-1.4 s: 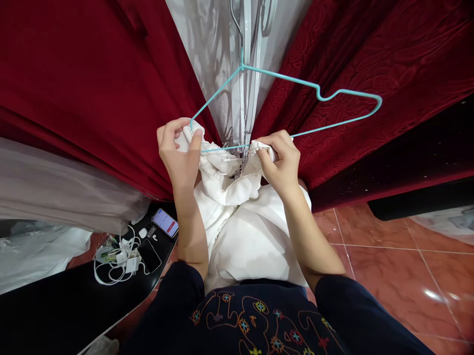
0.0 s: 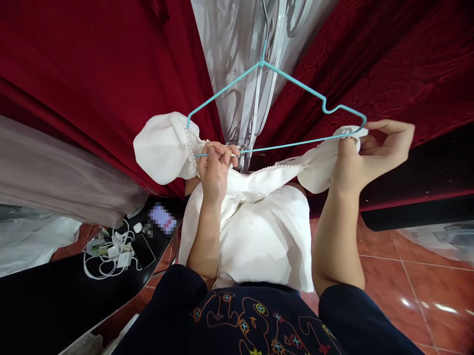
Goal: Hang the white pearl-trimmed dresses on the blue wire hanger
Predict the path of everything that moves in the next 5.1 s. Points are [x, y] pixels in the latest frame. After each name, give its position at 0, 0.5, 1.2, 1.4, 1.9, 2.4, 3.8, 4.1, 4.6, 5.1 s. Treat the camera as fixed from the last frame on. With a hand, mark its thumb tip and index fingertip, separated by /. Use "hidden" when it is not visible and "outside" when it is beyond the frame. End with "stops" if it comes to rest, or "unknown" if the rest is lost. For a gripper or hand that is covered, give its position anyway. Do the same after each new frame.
blue wire hanger: [261, 105] [263, 104] [260, 105] [257, 106] [256, 104] [254, 103] [250, 108] stops
left hand: [211, 143]/[221, 156] [210, 140]/[217, 155] [207, 137]/[215, 153] [209, 138]/[217, 154] [224, 151]/[234, 157] [191, 122]/[184, 108] [212, 152]/[220, 151] [210, 150]/[215, 153] [212, 148]/[217, 151] [213, 148]/[217, 152]
right hand: [341, 133]/[356, 133] [372, 117]/[391, 111] [291, 134]/[288, 130] [261, 154]/[259, 145] [258, 157]/[256, 145] [263, 154]/[257, 145] [258, 147]/[256, 151] [260, 154]/[257, 154] [287, 153]/[285, 146] [307, 134]/[333, 111]

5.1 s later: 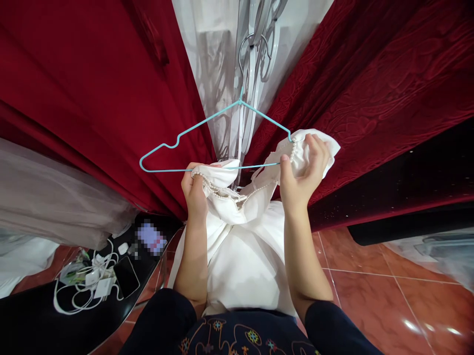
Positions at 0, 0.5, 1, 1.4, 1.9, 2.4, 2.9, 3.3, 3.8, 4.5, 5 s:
blue wire hanger: [237, 135] [237, 134] [243, 134] [245, 134] [245, 135] [247, 135] [246, 134] [247, 134] [247, 134] [240, 136] [238, 136]
left hand: [202, 168]/[206, 171] [201, 169]/[205, 173] [205, 166]/[207, 171] [212, 177]/[212, 170] [158, 174]/[149, 173] [184, 150]/[180, 142] [189, 160]/[185, 157] [213, 164]/[219, 164] [208, 163]/[209, 173] [199, 164]/[203, 176] [194, 165]/[202, 175]
right hand: [284, 157]/[303, 139] [347, 141]/[331, 146] [276, 181]/[269, 172] [253, 175]/[244, 173] [254, 174]/[245, 173] [258, 173]/[249, 172] [255, 173]/[247, 173] [253, 174]/[246, 174] [254, 177]/[246, 174] [335, 150]/[346, 156] [331, 156]/[342, 155]

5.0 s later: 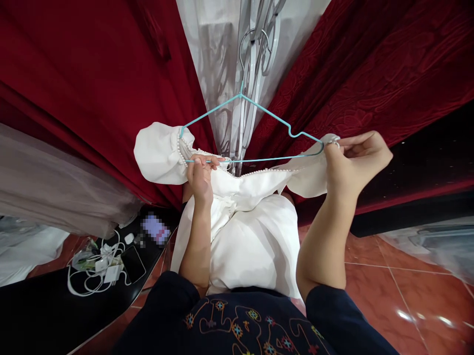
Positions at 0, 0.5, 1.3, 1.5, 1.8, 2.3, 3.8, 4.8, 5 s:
left hand: [198, 155]/[205, 166] [197, 155]/[204, 166] [215, 162]/[221, 166] [197, 160]/[190, 159] [194, 150]/[182, 135] [145, 151]/[146, 145] [201, 157]/[199, 158] [202, 158]/[198, 157] [206, 159]/[202, 157]
right hand: [327, 148]/[337, 146] [279, 151]/[287, 153] [247, 160]/[245, 162] [246, 160]/[244, 163] [245, 160]/[244, 163] [247, 158]/[248, 164] [280, 154]/[302, 139] [327, 172]/[316, 165] [265, 166]/[255, 158]

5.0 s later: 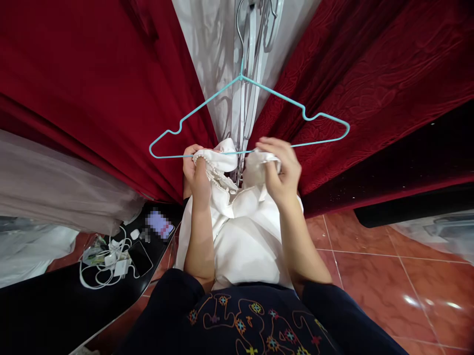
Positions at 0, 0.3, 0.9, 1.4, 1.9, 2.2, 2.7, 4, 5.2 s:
left hand: [204, 153]/[201, 151] [201, 163]/[196, 158] [157, 137]/[150, 137] [191, 124]/[182, 125] [227, 151]/[231, 163] [216, 148]/[225, 146] [206, 144]/[210, 153] [217, 150]/[214, 153] [166, 143]/[169, 128]
right hand: [269, 158]/[258, 150] [259, 155]/[249, 152] [261, 155]/[251, 151] [261, 155]/[251, 152] [260, 155]/[252, 152] [259, 155]/[251, 152] [317, 154]/[327, 147] [242, 151]/[249, 160] [257, 148]/[258, 159]

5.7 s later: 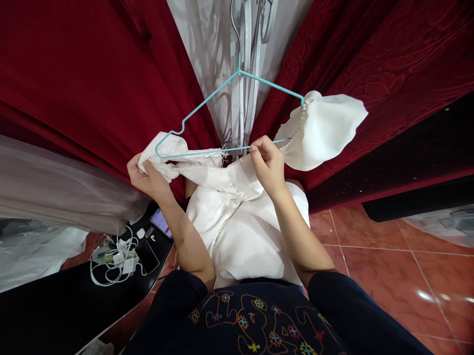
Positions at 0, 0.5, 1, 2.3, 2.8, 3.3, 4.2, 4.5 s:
left hand: [146, 161]/[144, 156] [191, 161]/[186, 156] [203, 156]/[205, 156] [200, 153]/[192, 149] [203, 150]/[196, 151] [208, 161]/[201, 158] [160, 131]/[152, 133] [178, 121]/[172, 120]
right hand: [251, 146]/[253, 157] [247, 146]/[250, 156] [249, 148]/[249, 157] [355, 117]/[347, 114] [277, 158]/[278, 146] [261, 153]/[253, 148] [260, 156]/[251, 146] [256, 155]/[249, 148]

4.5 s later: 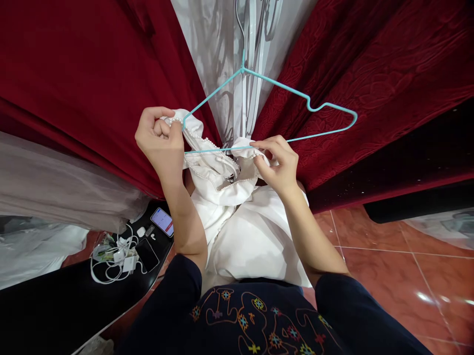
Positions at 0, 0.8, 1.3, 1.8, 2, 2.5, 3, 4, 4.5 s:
blue wire hanger: [248, 108] [249, 107] [240, 109] [237, 109] [237, 108] [237, 108] [237, 109] [243, 108] [243, 107]
left hand: [179, 120]/[173, 119] [200, 145]/[210, 143] [183, 142]/[196, 158] [179, 142]/[193, 158] [180, 142]/[193, 158] [180, 141]/[194, 158] [181, 141]/[194, 157] [209, 151]/[216, 151] [185, 143]/[176, 132]
right hand: [258, 155]/[250, 148] [258, 154]/[253, 146] [331, 140]/[346, 137] [320, 104]/[339, 92] [305, 110]/[320, 95] [259, 134]/[265, 133] [244, 150]/[249, 150] [246, 155]/[255, 147] [247, 155]/[255, 146]

